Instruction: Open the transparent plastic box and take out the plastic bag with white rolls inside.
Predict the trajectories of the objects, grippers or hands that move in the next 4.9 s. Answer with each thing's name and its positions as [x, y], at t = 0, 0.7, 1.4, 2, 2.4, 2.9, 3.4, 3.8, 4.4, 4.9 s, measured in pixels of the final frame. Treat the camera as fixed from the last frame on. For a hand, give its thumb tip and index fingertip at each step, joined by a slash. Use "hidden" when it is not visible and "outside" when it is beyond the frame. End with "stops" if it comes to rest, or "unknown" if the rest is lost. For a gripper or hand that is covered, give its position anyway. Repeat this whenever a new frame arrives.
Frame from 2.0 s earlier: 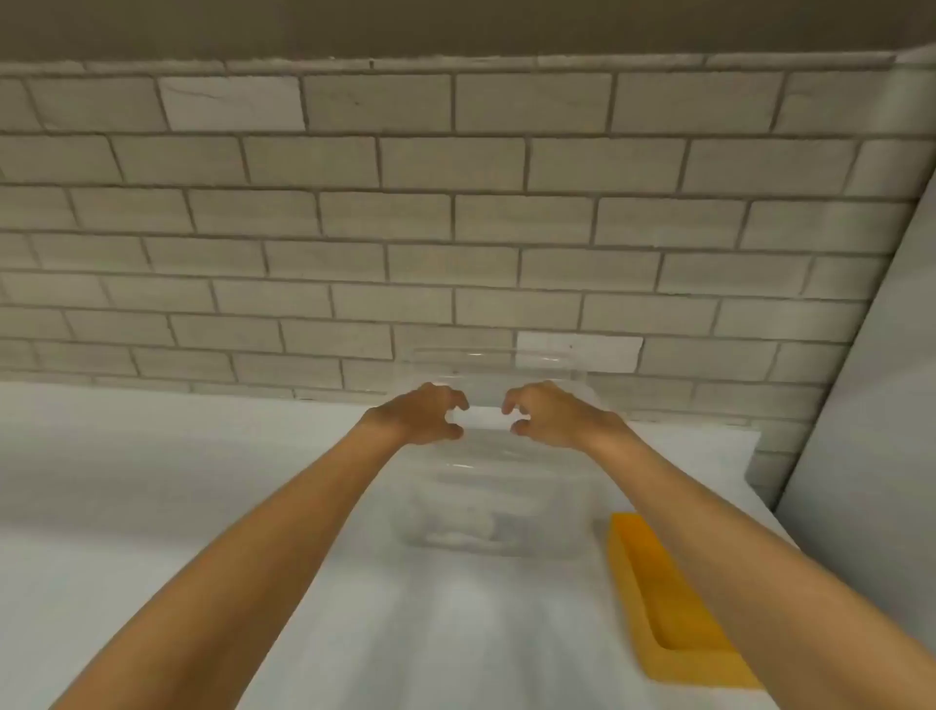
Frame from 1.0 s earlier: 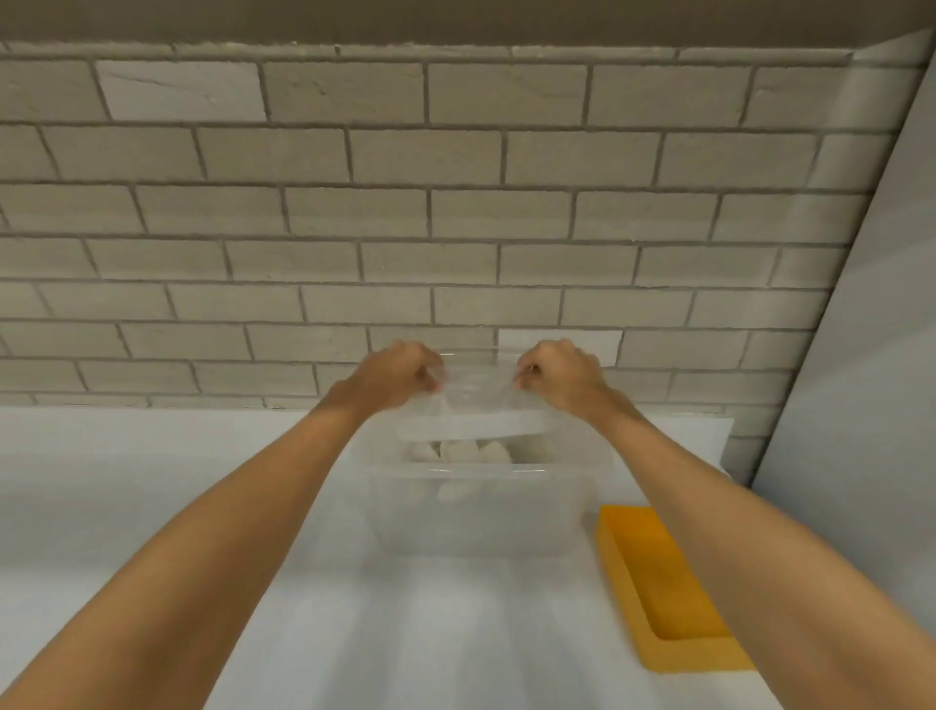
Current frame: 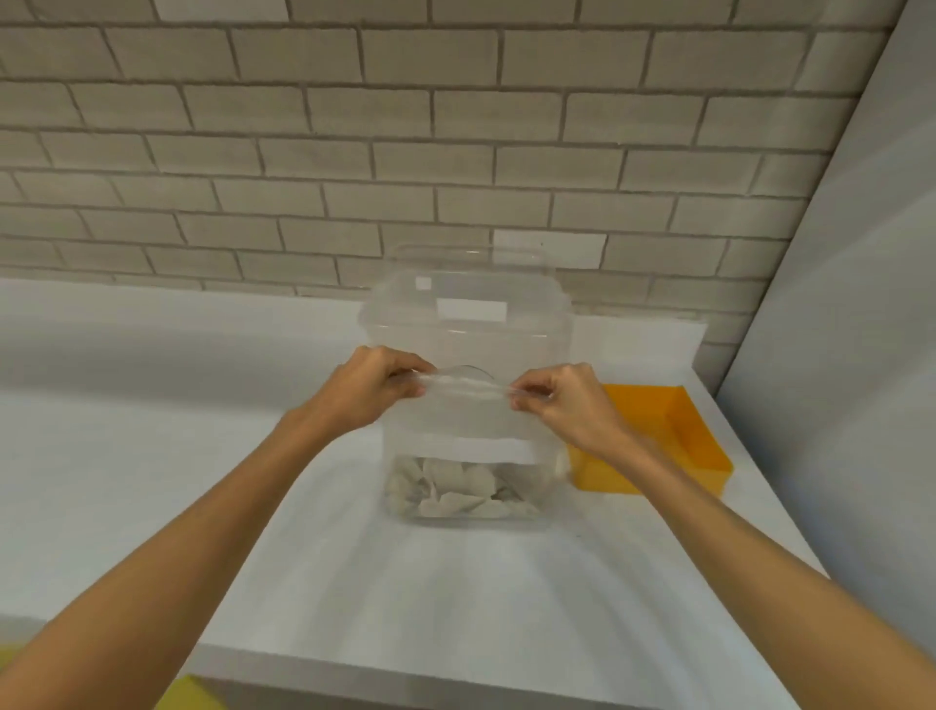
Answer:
clear zip bag of white pouches: [468, 461] [459, 480] [445, 473] [447, 474] [445, 474] [441, 474] [440, 477] [443, 480] [443, 469] [447, 478]
left hand: [423, 388]/[434, 374] [450, 400]/[447, 396] [450, 377]/[448, 352] [464, 387]/[468, 367] [469, 383]/[468, 367] [452, 374]/[447, 374] [440, 390]/[442, 386] [450, 383]/[453, 381] [463, 356]/[458, 360] [421, 381]/[434, 378]
right hand: [510, 400]/[506, 395] [498, 381]/[489, 364] [476, 364]/[481, 374] [482, 367]/[483, 384] [482, 379]/[482, 392] [469, 379]/[484, 393] [456, 373]/[467, 381] [462, 388]/[462, 389] [474, 369]/[473, 354] [487, 426]/[478, 409]

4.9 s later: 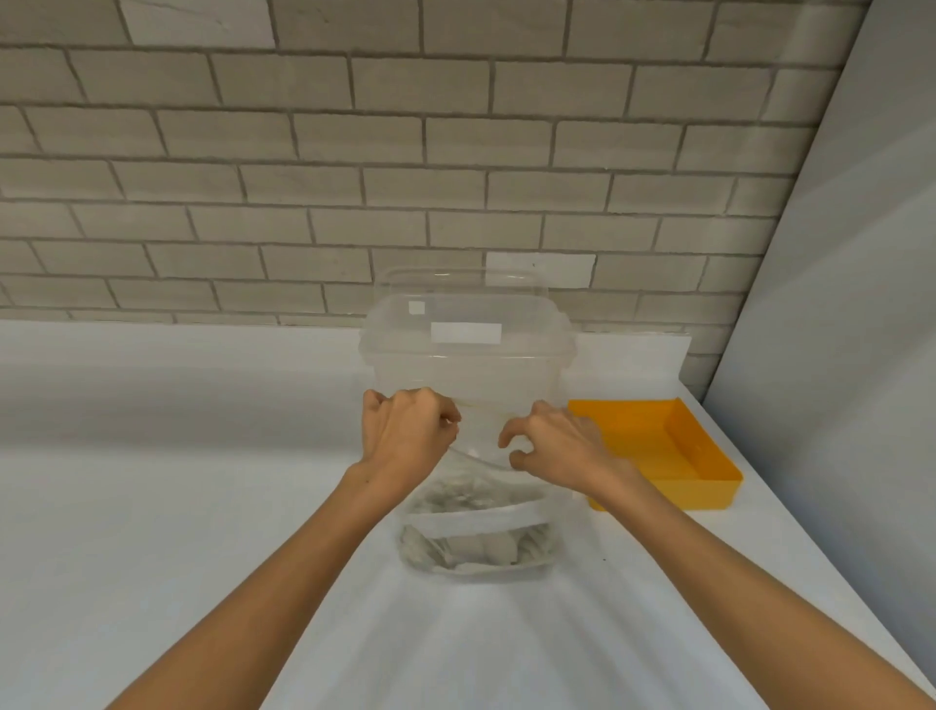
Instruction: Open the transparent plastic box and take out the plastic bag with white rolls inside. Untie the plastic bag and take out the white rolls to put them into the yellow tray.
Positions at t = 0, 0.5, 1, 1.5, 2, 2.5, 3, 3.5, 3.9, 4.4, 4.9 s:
clear zip bag of white pouches: [480, 509] [476, 501] [480, 511] [497, 518] [489, 518] [480, 531] [482, 538] [470, 527] [469, 534] [452, 529] [456, 534]
left hand: [443, 409]/[454, 405] [424, 474]/[413, 384] [435, 474]/[441, 469] [476, 471]/[479, 469] [454, 547]/[450, 471] [442, 541]/[433, 508] [445, 547]/[451, 468] [440, 533]/[429, 475] [436, 574]/[434, 498] [447, 540]/[443, 498] [438, 516]/[431, 467]
right hand: [511, 451]/[498, 434] [542, 504]/[511, 422] [543, 507]/[542, 481] [523, 478]/[533, 448] [518, 537]/[526, 472] [519, 537]/[505, 492] [501, 489]/[481, 483] [493, 479]/[490, 464] [485, 571]/[488, 484] [448, 535]/[442, 483] [465, 498]/[459, 490]

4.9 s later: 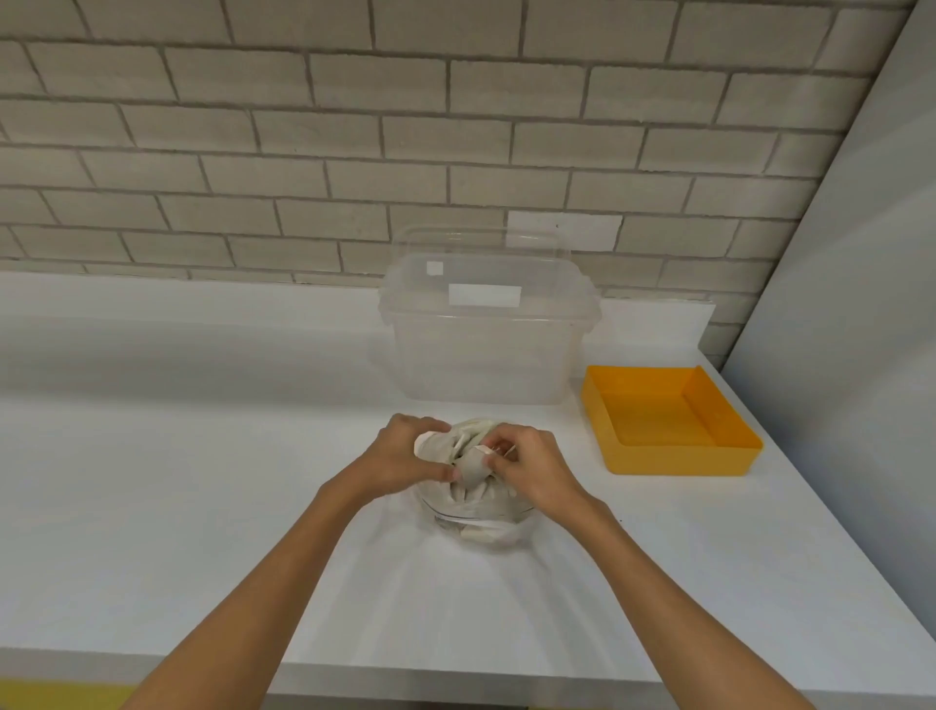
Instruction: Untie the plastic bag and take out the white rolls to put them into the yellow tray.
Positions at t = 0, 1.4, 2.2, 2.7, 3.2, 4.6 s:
clear zip bag of white pouches: [477, 492] [487, 476] stops
small white pouch: [472, 466] [481, 407] [637, 370] [618, 379] [602, 379] [604, 381]
small white pouch: hidden [534, 419] [708, 372] [651, 378] [641, 383] [619, 382]
left hand: [461, 474]/[453, 427] [472, 390]/[479, 392] [629, 352]/[635, 353] [611, 360]/[612, 360] [596, 366]/[594, 360] [607, 374]/[601, 352]
right hand: [487, 457]/[481, 449] [558, 407]/[557, 407] [708, 364]/[694, 357] [648, 369]/[637, 368] [630, 369]/[624, 371] [616, 366]/[605, 366]

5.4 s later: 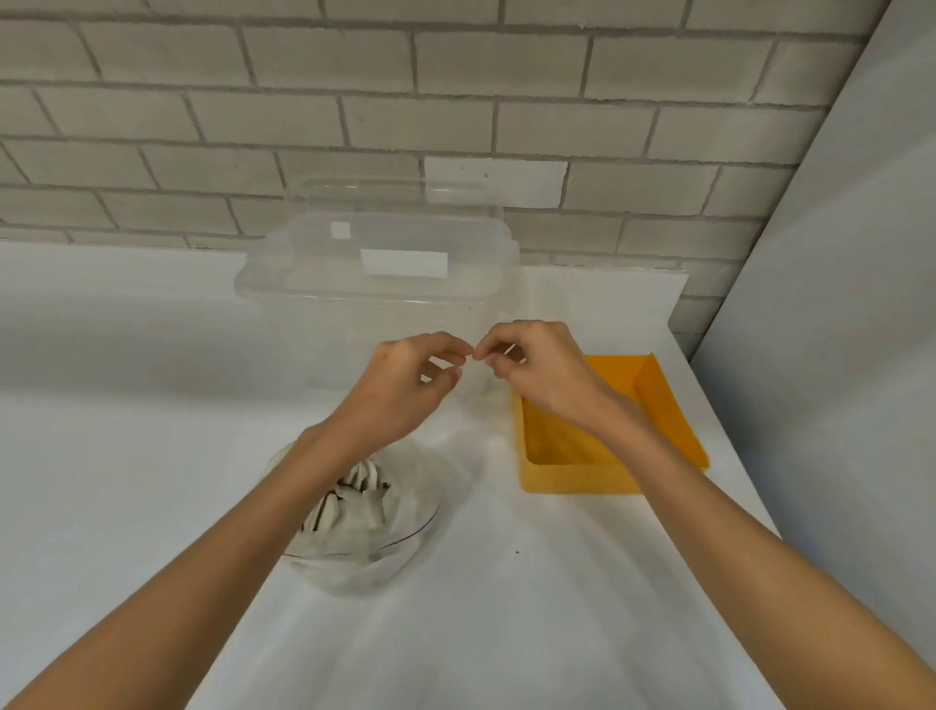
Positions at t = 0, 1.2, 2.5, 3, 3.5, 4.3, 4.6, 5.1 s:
small white pouch: hidden [361, 404] [354, 362] [508, 350] [516, 364] [539, 388] [530, 386] [530, 385]
small white pouch: hidden hidden [418, 355] [551, 371] [530, 386] hidden hidden hidden
left hand: [457, 365]/[473, 347] [336, 414]/[343, 381] [346, 336]/[353, 333] [509, 327]/[516, 322] [515, 342]/[522, 335] [532, 352]/[536, 346] [512, 358]/[520, 353] [512, 367]/[519, 360]
right hand: [493, 352]/[473, 355] [371, 397]/[367, 402] [432, 341]/[422, 333] [568, 361]/[551, 357] [539, 362]/[528, 363] [544, 385]/[562, 381] [537, 381]/[541, 382] [544, 379]/[548, 368]

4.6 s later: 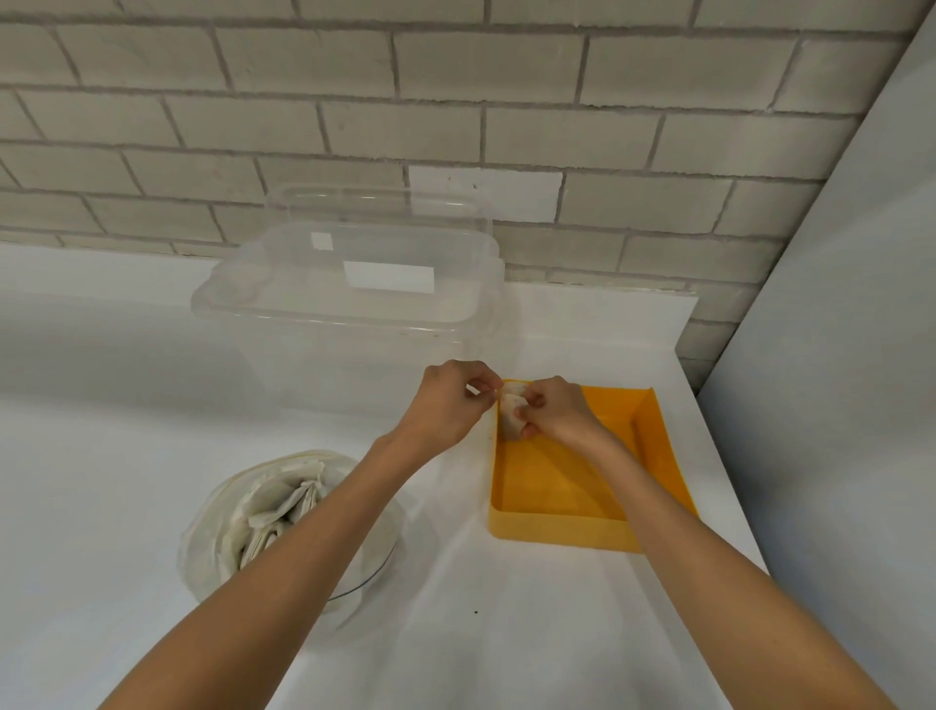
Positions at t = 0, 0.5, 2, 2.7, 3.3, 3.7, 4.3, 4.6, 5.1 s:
small white pouch: hidden hidden [323, 514] [277, 485] [255, 480] [232, 461] [258, 419] [374, 392] [486, 379]
small white pouch: hidden hidden hidden hidden hidden hidden [303, 466] [431, 406] [535, 414]
left hand: [488, 388]/[498, 382] [486, 399]/[495, 391] [265, 527]/[275, 524] [245, 454]/[261, 451] [232, 454]/[235, 454] [215, 439]/[218, 437] [242, 396]/[249, 393] [364, 365]/[371, 365] [486, 353]/[492, 351]
right hand: [522, 410]/[524, 413] [529, 409]/[533, 397] [315, 510]/[316, 505] [276, 484]/[281, 490] [305, 463]/[289, 481] [275, 499]/[305, 488] [310, 442]/[314, 441] [447, 382]/[441, 375] [554, 399]/[547, 394]

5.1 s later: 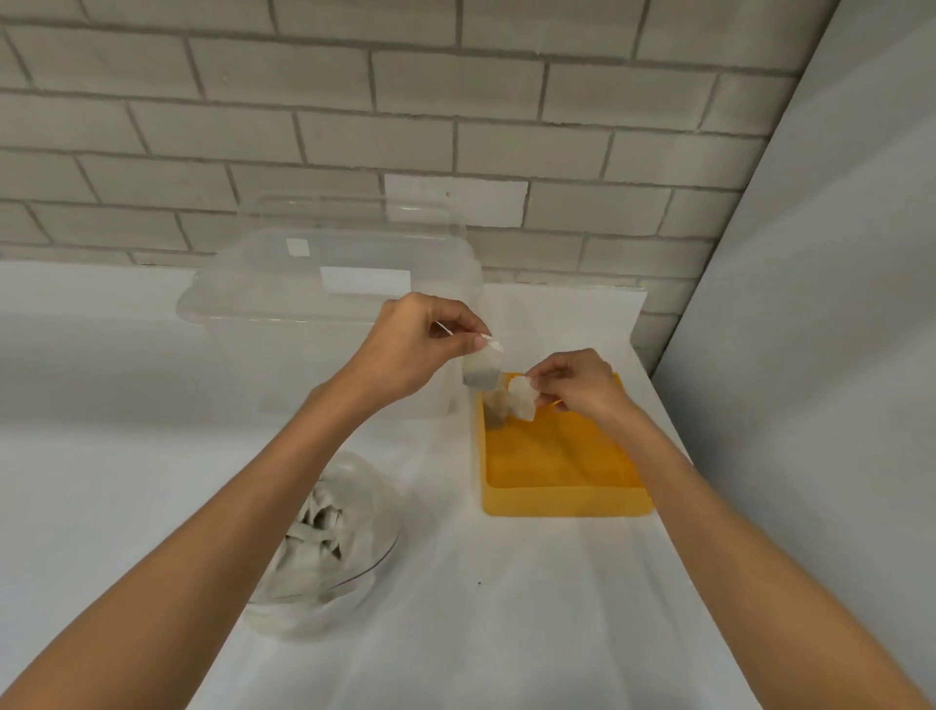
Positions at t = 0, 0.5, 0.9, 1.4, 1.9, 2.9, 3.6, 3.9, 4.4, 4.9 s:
small white pouch: [483, 365] [487, 376] [504, 411] [506, 411] [497, 416] [482, 409] stops
small white pouch: [521, 398] [496, 415] hidden hidden hidden hidden hidden hidden hidden hidden
small white pouch: hidden hidden hidden hidden hidden hidden [297, 488] [291, 477] [296, 431] [408, 386]
left hand: [484, 340]/[489, 338] [486, 354]/[490, 352] [503, 386]/[509, 386] [495, 375]/[504, 369] [478, 382]/[489, 377] [348, 433]/[363, 426] [279, 465]/[296, 460] [291, 461]/[297, 446] [283, 425]/[292, 423] [394, 380]/[398, 376]
right hand: [537, 383]/[530, 379] [512, 397]/[506, 392] [535, 401]/[515, 384] [516, 416]/[518, 415] [504, 422]/[509, 417] [368, 435]/[361, 437] [304, 474]/[303, 476] [304, 453]/[303, 457] [308, 416]/[310, 409] [420, 364]/[414, 358]

